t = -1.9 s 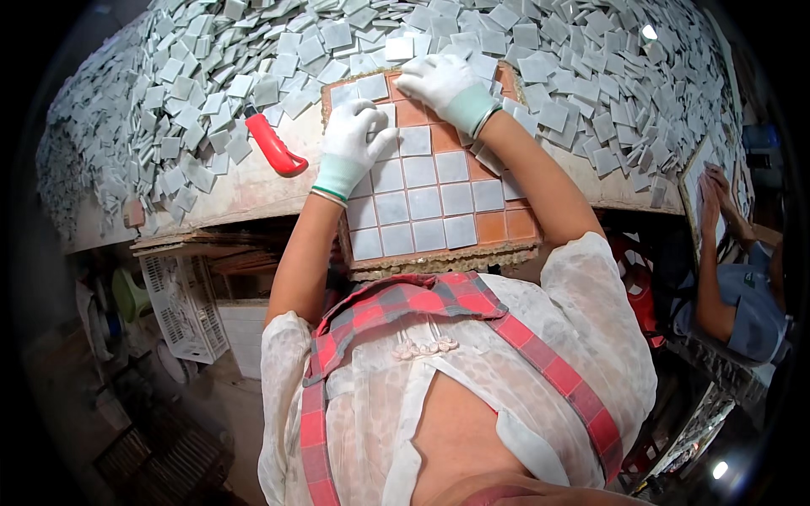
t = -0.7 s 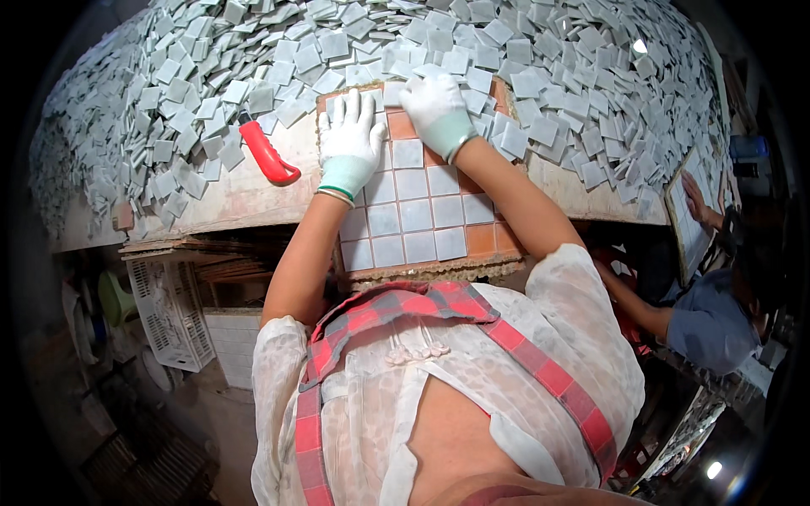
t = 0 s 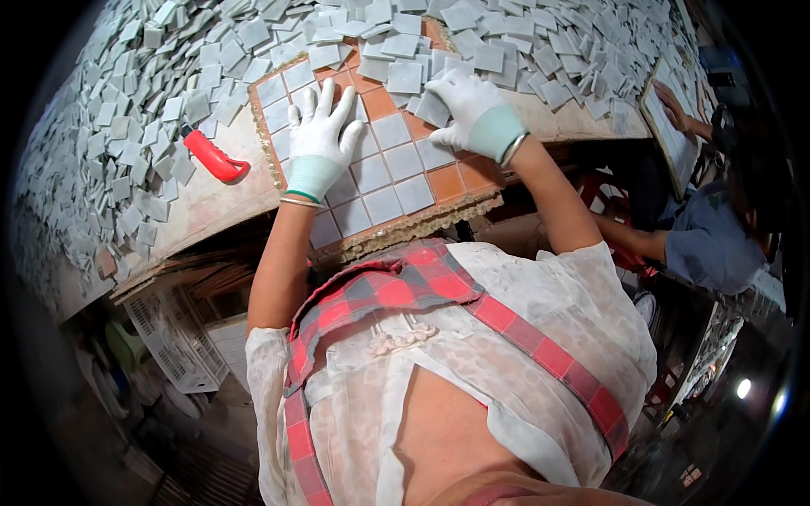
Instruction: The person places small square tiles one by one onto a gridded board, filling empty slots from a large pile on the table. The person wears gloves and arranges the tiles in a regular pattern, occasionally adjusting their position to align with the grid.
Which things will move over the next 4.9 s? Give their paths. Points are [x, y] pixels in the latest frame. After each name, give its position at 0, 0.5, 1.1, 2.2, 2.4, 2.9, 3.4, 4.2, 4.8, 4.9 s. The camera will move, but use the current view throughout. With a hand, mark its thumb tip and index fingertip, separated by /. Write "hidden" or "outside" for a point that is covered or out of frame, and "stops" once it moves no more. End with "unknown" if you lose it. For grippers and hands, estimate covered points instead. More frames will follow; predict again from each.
pale gray square tile: [433, 110] [478, 158] [475, 173] stops
pale gray square tile: [404, 77] [404, 77] [438, 102] [415, 142] stops
left hand: [357, 121]/[350, 87] [312, 104]/[317, 83] [427, 125]/[424, 91] [367, 139]/[360, 109] [321, 105]/[314, 85] [372, 106]/[335, 67] [335, 88]/[311, 60] [378, 121]/[370, 85] [380, 113]/[378, 101] [383, 128]/[379, 110]
right hand: [433, 119]/[438, 88] [484, 148]/[476, 141] [465, 146]/[455, 117] [435, 109]/[430, 104] [416, 97]/[414, 89] [381, 65]/[386, 57] [380, 43]/[385, 37] [397, 78]/[393, 68] [369, 31]/[377, 11] [400, 32]/[405, 31]

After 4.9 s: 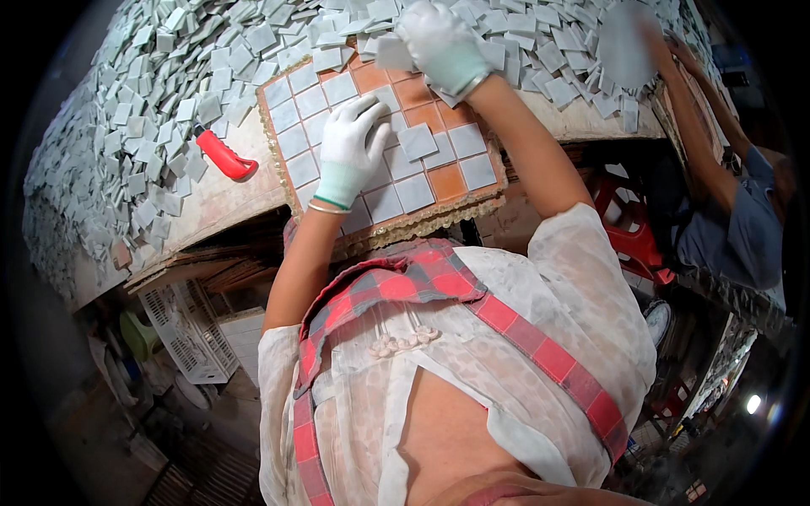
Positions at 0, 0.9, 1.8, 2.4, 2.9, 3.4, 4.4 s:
pale gray square tile: hidden hidden [406, 103] [456, 177] [455, 182] stops
pale gray square tile: hidden [451, 87] [466, 120] [458, 111] stops
pale gray square tile: hidden [452, 71] [452, 71] [445, 70] [417, 92] hidden hidden
pale gray square tile: hidden hidden hidden hidden hidden [444, 75] [451, 95]
left hand: [388, 126]/[384, 109] [423, 124]/[431, 98] [373, 96]/[401, 101] [447, 192]/[457, 171] [449, 201]/[455, 182] [421, 115]/[431, 94] [429, 74]/[426, 50]
right hand: [406, 31]/[411, 30] [459, 101]/[460, 69] [480, 127]/[469, 115] [448, 78]/[455, 57] [424, 74]/[416, 68] [445, 74]/[453, 47] [461, 104]/[464, 77]

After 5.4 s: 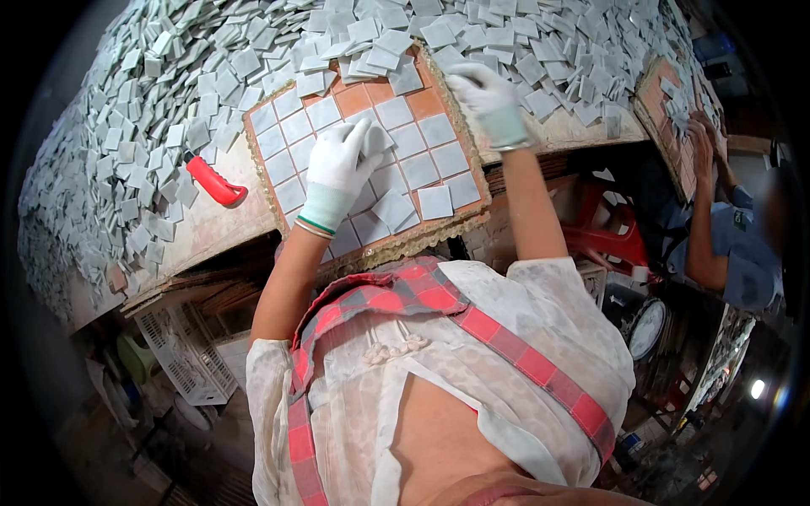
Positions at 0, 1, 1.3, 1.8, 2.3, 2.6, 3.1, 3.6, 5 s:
left hand: [373, 154]/[361, 121] [355, 112]/[361, 96] [369, 118]/[371, 93] [365, 131]/[362, 99] [317, 93]/[303, 71] [288, 81]/[284, 82] [310, 98]/[294, 68] [316, 118]/[308, 102] [342, 95]/[335, 87]
right hand: [454, 78]/[451, 69] [406, 88]/[413, 71] [401, 61]/[411, 52] [418, 87]/[418, 81] [375, 83]/[362, 63] [355, 41]/[347, 28] [329, 100]/[343, 65] [329, 78]/[328, 67] [369, 71]/[360, 58]

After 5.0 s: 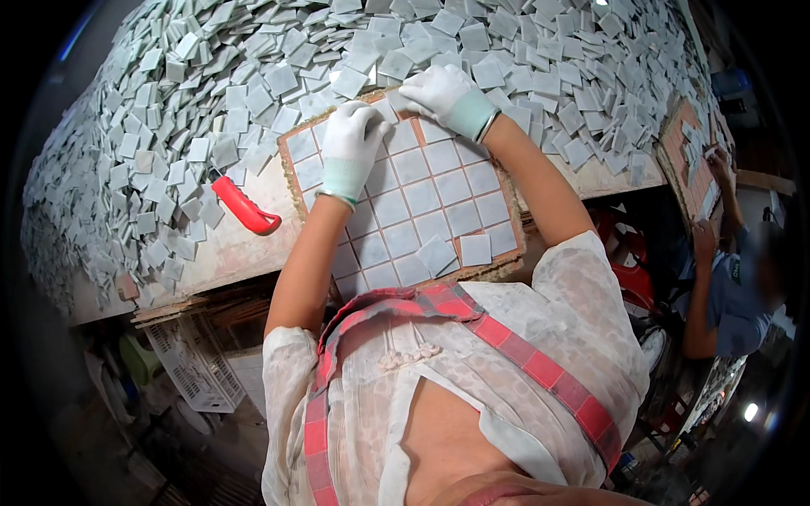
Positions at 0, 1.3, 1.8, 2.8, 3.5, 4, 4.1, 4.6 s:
left hand: [386, 127]/[380, 117] [423, 113]/[422, 107] [428, 98]/[419, 87] [433, 133]/[422, 93] [424, 123]/[423, 94] [439, 264]/[429, 213] [437, 263]/[430, 217] [432, 268]/[426, 233]
right hand: [413, 102]/[405, 86] [446, 76]/[434, 58] [466, 37]/[468, 30] [447, 123]/[433, 98] [428, 136]/[430, 88] [473, 261]/[456, 224] [469, 260]/[448, 233] [479, 256]/[469, 232]

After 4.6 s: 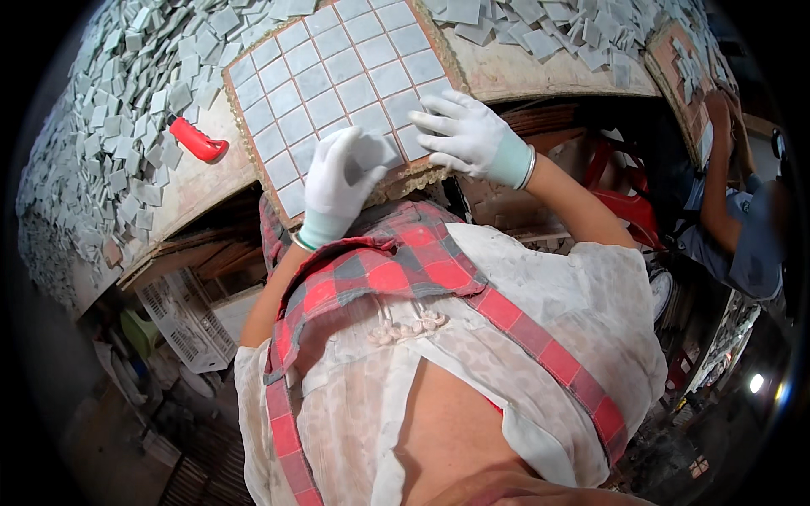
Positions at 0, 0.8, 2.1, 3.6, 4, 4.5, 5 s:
left hand: [380, 170]/[363, 127] [381, 194]/[390, 152] [306, 76]/[293, 45] [278, 93]/[264, 63] [291, 85]/[277, 57] [264, 74]/[257, 50] [271, 73]/[256, 51]
right hand: [432, 152]/[417, 126] [404, 128]/[381, 94] [346, 21]/outside [317, 40]/[300, 32] [293, 52]/[288, 34] [310, 6]/outside [305, 39]/[312, 24]

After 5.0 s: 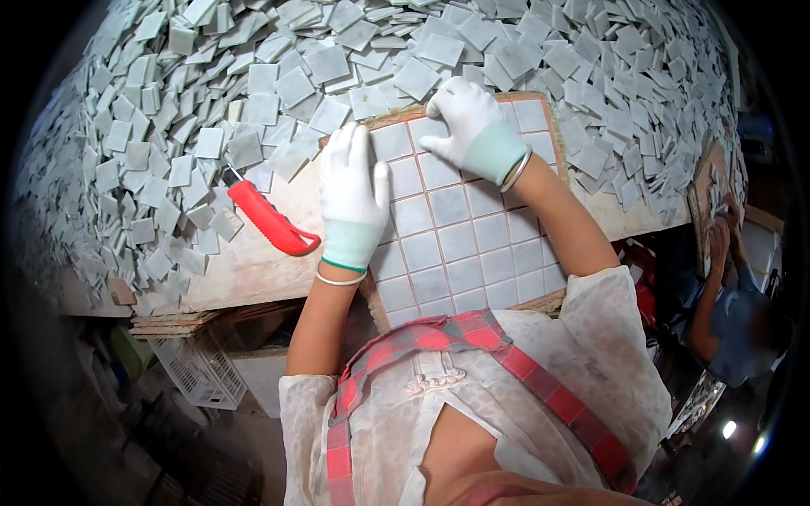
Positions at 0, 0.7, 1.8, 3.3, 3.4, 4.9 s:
pale gray square tile: hidden hidden hidden [393, 136] [392, 136] [380, 125]
left hand: [385, 165]/[369, 129] [366, 150]/[374, 140] [337, 111]/[326, 101] [396, 160]/[395, 139] [396, 160]/[395, 136] [355, 295]/[348, 280]
right hand: [428, 130]/[437, 112] [419, 143]/[402, 128] [604, 310]/[604, 311] [446, 140]/[432, 124] [444, 141]/[431, 124] [579, 220]/[575, 208]

